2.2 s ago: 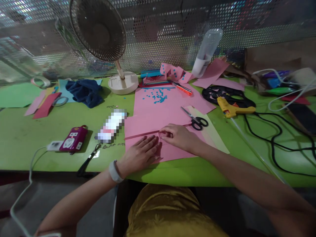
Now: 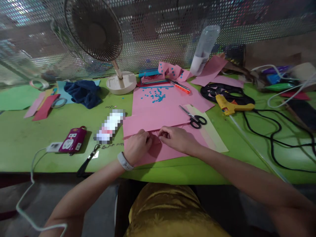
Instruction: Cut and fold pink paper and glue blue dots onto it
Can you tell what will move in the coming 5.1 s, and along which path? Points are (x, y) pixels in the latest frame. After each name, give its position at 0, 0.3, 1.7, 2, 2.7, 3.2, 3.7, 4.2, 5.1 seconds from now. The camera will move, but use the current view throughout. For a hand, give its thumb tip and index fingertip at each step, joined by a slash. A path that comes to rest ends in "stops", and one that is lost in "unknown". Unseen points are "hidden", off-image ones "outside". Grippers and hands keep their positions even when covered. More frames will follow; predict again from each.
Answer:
right hand: (160, 138)/(160, 137) (161, 136)/(159, 135) (160, 132)/(160, 134) (162, 135)/(159, 134) (160, 135)/(155, 133) (161, 133)/(156, 132) (162, 135)/(154, 133) (163, 137)/(154, 133) (164, 135)/(156, 132)

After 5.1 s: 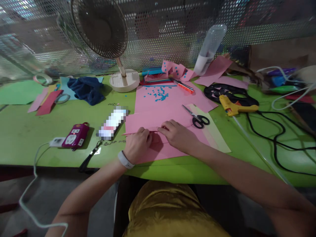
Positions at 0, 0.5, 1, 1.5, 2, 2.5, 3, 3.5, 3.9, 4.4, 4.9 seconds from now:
left hand: (150, 134)/(147, 138) (150, 135)/(147, 138) (151, 134)/(147, 138) (151, 135)/(147, 138) (151, 134)/(147, 138) (151, 134)/(147, 138) (151, 134)/(147, 137) (162, 159)/(157, 136) (167, 170)/(160, 138) (168, 179)/(161, 138) (151, 182)/(147, 144)

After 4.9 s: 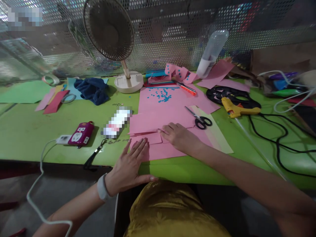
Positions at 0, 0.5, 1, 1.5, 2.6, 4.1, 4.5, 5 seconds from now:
left hand: (154, 180)/(151, 144) (149, 136)/(156, 125) (148, 142)/(157, 129) (150, 142)/(152, 127) (153, 138)/(159, 127) (158, 140)/(162, 137) stops
right hand: (168, 136)/(159, 130) (167, 133)/(163, 130) (156, 145)/(166, 146) (162, 146)/(170, 147) (165, 135)/(168, 138) (167, 132)/(165, 132) (166, 130)/(167, 134) (167, 130)/(167, 131)

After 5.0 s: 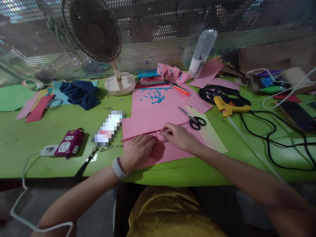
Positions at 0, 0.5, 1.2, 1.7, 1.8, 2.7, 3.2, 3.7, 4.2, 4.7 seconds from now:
left hand: (152, 145)/(157, 141) (151, 145)/(157, 141) (151, 146)/(157, 142) (160, 156)/(157, 147) (161, 156)/(157, 147) (160, 155)/(156, 145) (162, 161)/(159, 145) (163, 161)/(158, 143) (164, 163)/(158, 144) (165, 165)/(160, 144)
right hand: (161, 133)/(162, 134) (160, 132)/(159, 130) (161, 131)/(159, 128) (161, 132)/(158, 129) (161, 132)/(159, 129) (161, 132)/(159, 129) (161, 133)/(159, 129) (161, 133)/(160, 129) (161, 152)/(158, 136) (170, 156)/(167, 137)

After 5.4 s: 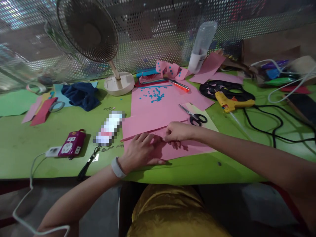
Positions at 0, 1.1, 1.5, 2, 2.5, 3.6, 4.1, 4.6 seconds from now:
folded pink paper strip with cut flaps: (157, 134) (157, 136) (157, 136) (157, 137) (154, 133) (152, 135) (152, 134) (152, 129)
left hand: (166, 167)/(160, 143) (161, 141)/(151, 150) (161, 142)/(150, 152) (146, 149)/(133, 156) (143, 122)/(138, 131) (155, 131)/(148, 133) (154, 124)/(149, 127) (152, 126)/(149, 126)
right hand: (164, 142)/(170, 145) (162, 143)/(172, 143) (160, 144)/(172, 142) (161, 144)/(171, 142) (163, 128)/(162, 127) (167, 133)/(155, 129) (164, 146)/(154, 141) (157, 156)/(149, 147)

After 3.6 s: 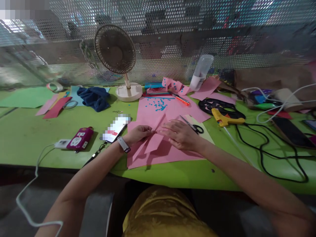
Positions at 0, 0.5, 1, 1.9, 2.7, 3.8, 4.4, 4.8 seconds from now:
folded pink paper strip with cut flaps: (155, 137) (155, 136) (155, 132) (158, 135) (161, 140) stops
left hand: (158, 133)/(151, 136) (158, 128)/(153, 130) (156, 129)/(153, 129) (157, 130)/(155, 130) (163, 152)/(165, 133) stops
right hand: (168, 137)/(158, 132) (165, 148)/(156, 142) (158, 156)/(151, 147) (155, 163)/(152, 161) (172, 137)/(167, 127) (171, 136)/(174, 117) (168, 136)/(164, 122) (167, 136)/(165, 137)

